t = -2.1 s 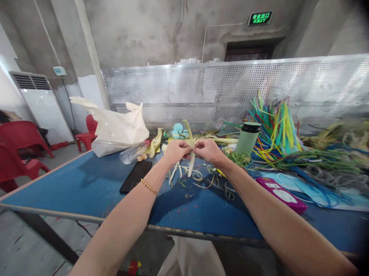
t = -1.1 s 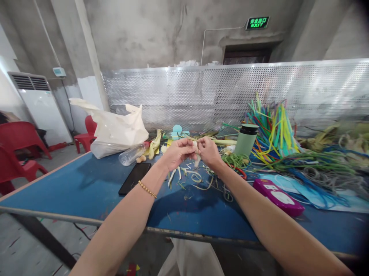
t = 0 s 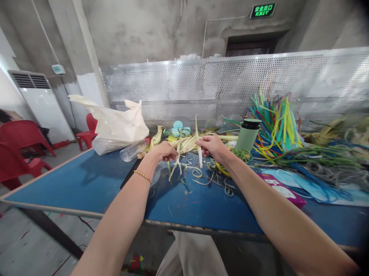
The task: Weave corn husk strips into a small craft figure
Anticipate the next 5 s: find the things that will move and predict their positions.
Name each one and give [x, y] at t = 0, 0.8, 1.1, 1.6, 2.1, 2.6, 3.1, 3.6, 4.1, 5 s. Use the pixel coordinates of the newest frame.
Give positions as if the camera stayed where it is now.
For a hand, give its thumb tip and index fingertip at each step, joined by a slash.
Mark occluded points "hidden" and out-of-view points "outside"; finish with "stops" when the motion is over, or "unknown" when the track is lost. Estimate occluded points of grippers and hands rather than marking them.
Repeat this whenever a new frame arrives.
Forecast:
pale corn husk strip: [198, 143] [190, 144] [191, 145] [190, 146] [189, 146] [190, 145] [191, 142] [191, 141] [190, 139] [182, 145]
left hand: [178, 156]/[175, 156] [190, 149]/[187, 151] [190, 149]/[188, 151] [188, 150]/[187, 152] [187, 150]/[187, 152] [188, 150]/[187, 153] [192, 148]/[189, 149] [194, 146]/[190, 147] [195, 143]/[192, 144] [187, 139]/[183, 140]
right hand: [193, 142]/[200, 145] [188, 146]/[193, 148] [190, 148]/[194, 152] [193, 151]/[194, 154] [193, 151]/[191, 154] [193, 151]/[192, 154] [192, 148]/[192, 148] [194, 144]/[193, 144] [216, 146]/[213, 149] [186, 145]/[188, 152]

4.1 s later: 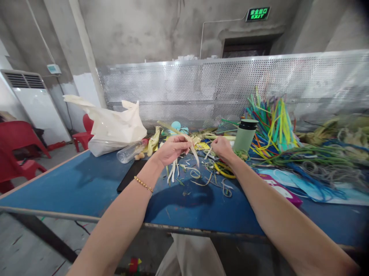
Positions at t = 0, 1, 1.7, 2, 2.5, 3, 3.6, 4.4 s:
pale corn husk strip: [188, 140] [180, 146] hidden hidden hidden hidden hidden hidden
bundle of corn husk strips: [172, 169] [172, 169] [172, 169] [174, 165] [174, 155] [177, 140] [191, 139] [191, 144]
left hand: [193, 144]/[190, 145] [185, 140]/[181, 141] [175, 136]/[175, 138] [181, 157]/[175, 156] [179, 146]/[180, 144] [182, 139]/[178, 141] [193, 144]/[192, 146] [194, 143]/[198, 147]
right hand: [214, 146]/[211, 150] [184, 146]/[186, 153] [189, 148]/[189, 154] [193, 149]/[191, 154] [189, 149]/[190, 150] [184, 144]/[190, 152] [191, 134]/[198, 142] [197, 131]/[203, 139]

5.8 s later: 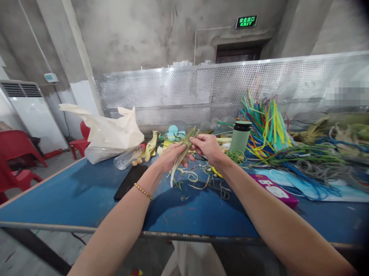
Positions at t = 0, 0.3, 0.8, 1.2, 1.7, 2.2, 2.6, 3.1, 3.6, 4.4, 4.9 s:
bundle of corn husk strips: [184, 150] [184, 150] [183, 150] [182, 151] [190, 145] [195, 146] [183, 137] [168, 133] [169, 133] [174, 158] [172, 160]
left hand: [189, 145]/[195, 148] [189, 146]/[195, 148] [190, 146]/[193, 152] [190, 146]/[191, 156] [190, 150]/[193, 154] [192, 161]/[196, 163] [187, 149]/[189, 150] [180, 143]/[180, 143] [183, 144]/[183, 145] [188, 155]/[186, 163] [185, 147]/[186, 152]
right hand: [188, 137]/[195, 146] [189, 137]/[195, 145] [187, 140]/[194, 147] [186, 141]/[190, 147] [196, 131]/[204, 138] [202, 129]/[210, 135] [191, 137]/[194, 144] [178, 153]/[183, 158] [178, 149]/[183, 157] [189, 155]/[192, 160] [186, 145]/[189, 146]

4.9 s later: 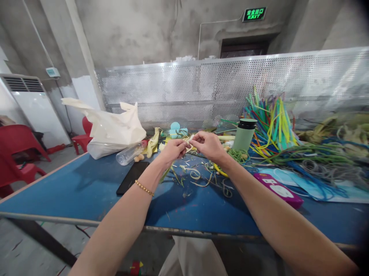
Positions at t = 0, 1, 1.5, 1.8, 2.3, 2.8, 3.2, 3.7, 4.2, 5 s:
tangle of green husk shreds: [238, 156] [238, 156] [238, 156] [238, 156] [237, 155] [236, 155] [236, 154] [225, 161] [220, 146] [213, 126]
right hand: [190, 141]/[193, 143] [192, 139]/[194, 139] [191, 141]/[193, 141] [207, 141]/[211, 146] [222, 159]/[220, 160] [221, 157]/[217, 158] [231, 152]/[228, 150] [211, 135]/[215, 143] unknown

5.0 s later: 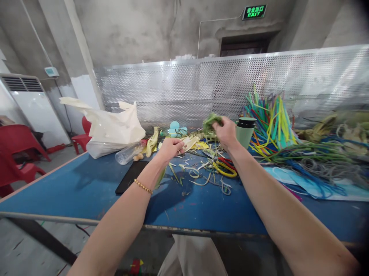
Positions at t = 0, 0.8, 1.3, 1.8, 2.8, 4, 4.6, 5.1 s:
bundle of corn husk strips: [170, 159] [171, 159] [170, 157] [171, 158] [168, 161] [169, 163] [174, 164] [184, 149]
tangle of green husk shreds: [212, 125] [196, 148] stops
yellow-handled scissors: [222, 167] [224, 165] [232, 158] [220, 155] [193, 150] [216, 162] [212, 164] [212, 164]
left hand: [184, 144]/[184, 150] [186, 147]/[187, 152] [185, 144]/[184, 149] [185, 144]/[183, 149] [179, 139]/[179, 143] [184, 139]/[184, 142] [194, 143]/[193, 145] [191, 151]/[191, 156]
right hand: [210, 123]/[211, 120] [223, 166]/[220, 163] [232, 157]/[226, 152] unknown

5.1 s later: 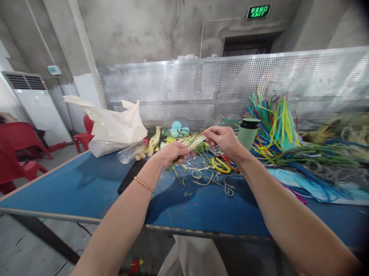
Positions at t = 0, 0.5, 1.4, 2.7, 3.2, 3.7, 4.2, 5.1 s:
bundle of corn husk strips: [187, 150] [186, 147] [190, 144] [199, 142] [198, 144] [184, 137] [187, 137] [192, 143]
left hand: [194, 151]/[194, 157] [193, 147]/[191, 154] [191, 147]/[190, 152] [196, 153]/[198, 155] [198, 156]/[198, 161] [191, 139]/[190, 141] [191, 140]/[192, 143] [189, 151]/[191, 156]
right hand: [201, 132]/[203, 137] [202, 128]/[200, 133] [200, 129]/[205, 136] [199, 135]/[197, 139] [197, 136]/[196, 141] [190, 139]/[185, 145] [191, 145]/[195, 151] [197, 138]/[201, 147]

